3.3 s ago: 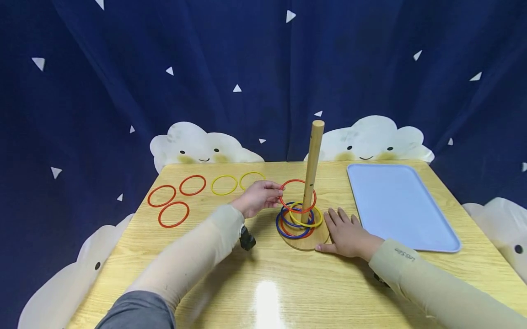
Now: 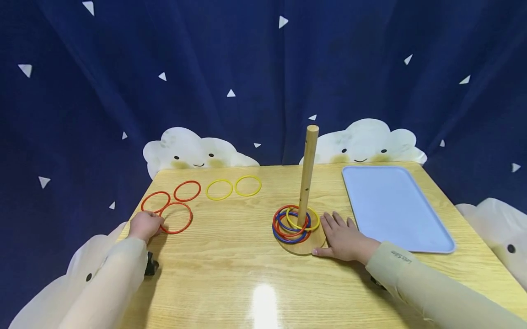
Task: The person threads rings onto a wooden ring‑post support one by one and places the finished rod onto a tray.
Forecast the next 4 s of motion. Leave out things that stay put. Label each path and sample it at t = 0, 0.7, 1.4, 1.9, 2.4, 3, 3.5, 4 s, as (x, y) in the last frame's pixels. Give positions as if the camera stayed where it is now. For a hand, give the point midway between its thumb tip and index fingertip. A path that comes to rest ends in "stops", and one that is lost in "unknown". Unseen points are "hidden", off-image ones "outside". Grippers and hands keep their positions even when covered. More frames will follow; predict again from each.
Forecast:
red plastic ring: hidden (230, 158) (285, 122) (292, 111) (309, 132) (294, 202) (294, 218) (294, 220)

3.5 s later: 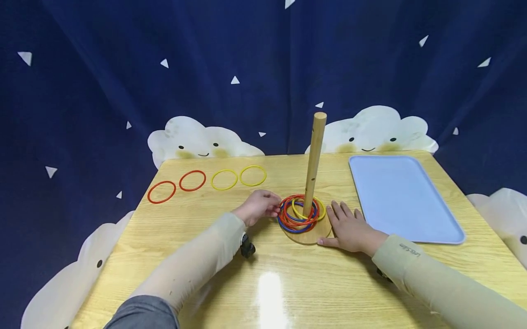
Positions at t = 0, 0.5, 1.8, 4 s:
red plastic ring: (161, 192) (161, 192) (161, 194) (168, 208)
left hand: (282, 201) (228, 180) (149, 198) (156, 212)

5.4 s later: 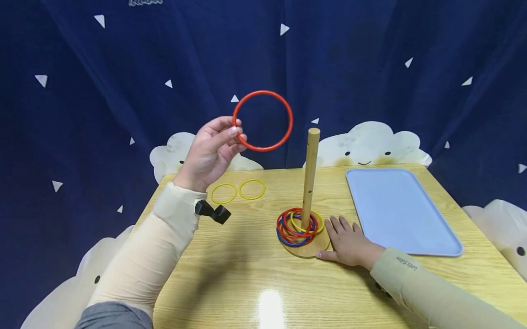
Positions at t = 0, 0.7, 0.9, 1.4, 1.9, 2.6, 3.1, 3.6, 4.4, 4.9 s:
red plastic ring: (263, 121) (305, 147) (307, 158) (300, 203) (299, 219) (305, 219) stops
left hand: (243, 128) (284, 151) (288, 160) (288, 201) (286, 213) (230, 189) (185, 182) (180, 190) (180, 201) unknown

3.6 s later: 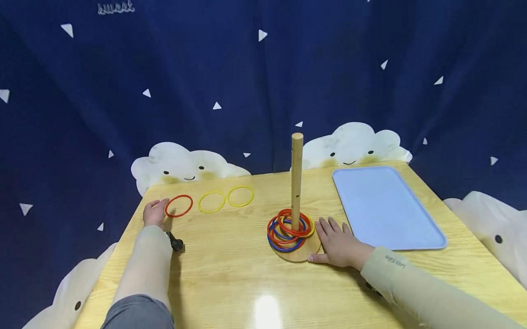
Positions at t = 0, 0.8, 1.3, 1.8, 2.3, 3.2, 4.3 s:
red plastic ring: (179, 206) (178, 208) (175, 213) (171, 218) (195, 171) (275, 140) (284, 188)
left hand: (165, 200) (165, 212) unknown

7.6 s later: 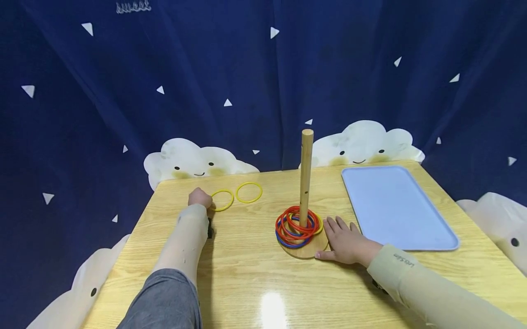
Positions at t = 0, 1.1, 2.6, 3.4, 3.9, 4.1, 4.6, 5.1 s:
yellow plastic ring: (220, 200) (245, 155) (303, 185) (298, 221) (310, 233) stops
yellow plastic ring: (249, 192) (249, 192) (249, 192) (249, 192) (249, 192) (249, 192) (249, 192) (243, 201)
left hand: (213, 203) (232, 151) (290, 175) (288, 206) (248, 190) (239, 192) (242, 196) (236, 201)

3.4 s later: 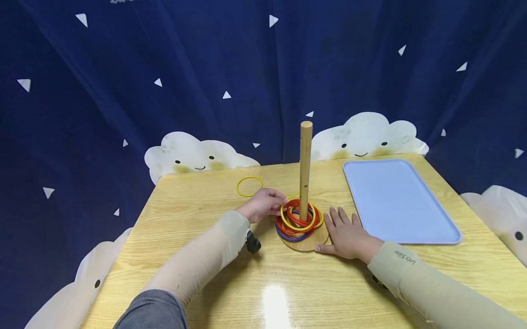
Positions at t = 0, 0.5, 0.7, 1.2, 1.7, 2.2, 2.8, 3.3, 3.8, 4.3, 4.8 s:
yellow plastic ring: (298, 215) (310, 227) stops
yellow plastic ring: (249, 186) (249, 186) (249, 186) (249, 186) (243, 196) (242, 195) (246, 174) (265, 129) (303, 127) (306, 164) (302, 200)
left hand: (288, 200) (248, 184) (239, 186) (242, 190) (236, 196) (234, 196) (235, 176) (250, 137) (279, 130) (288, 163) (291, 197)

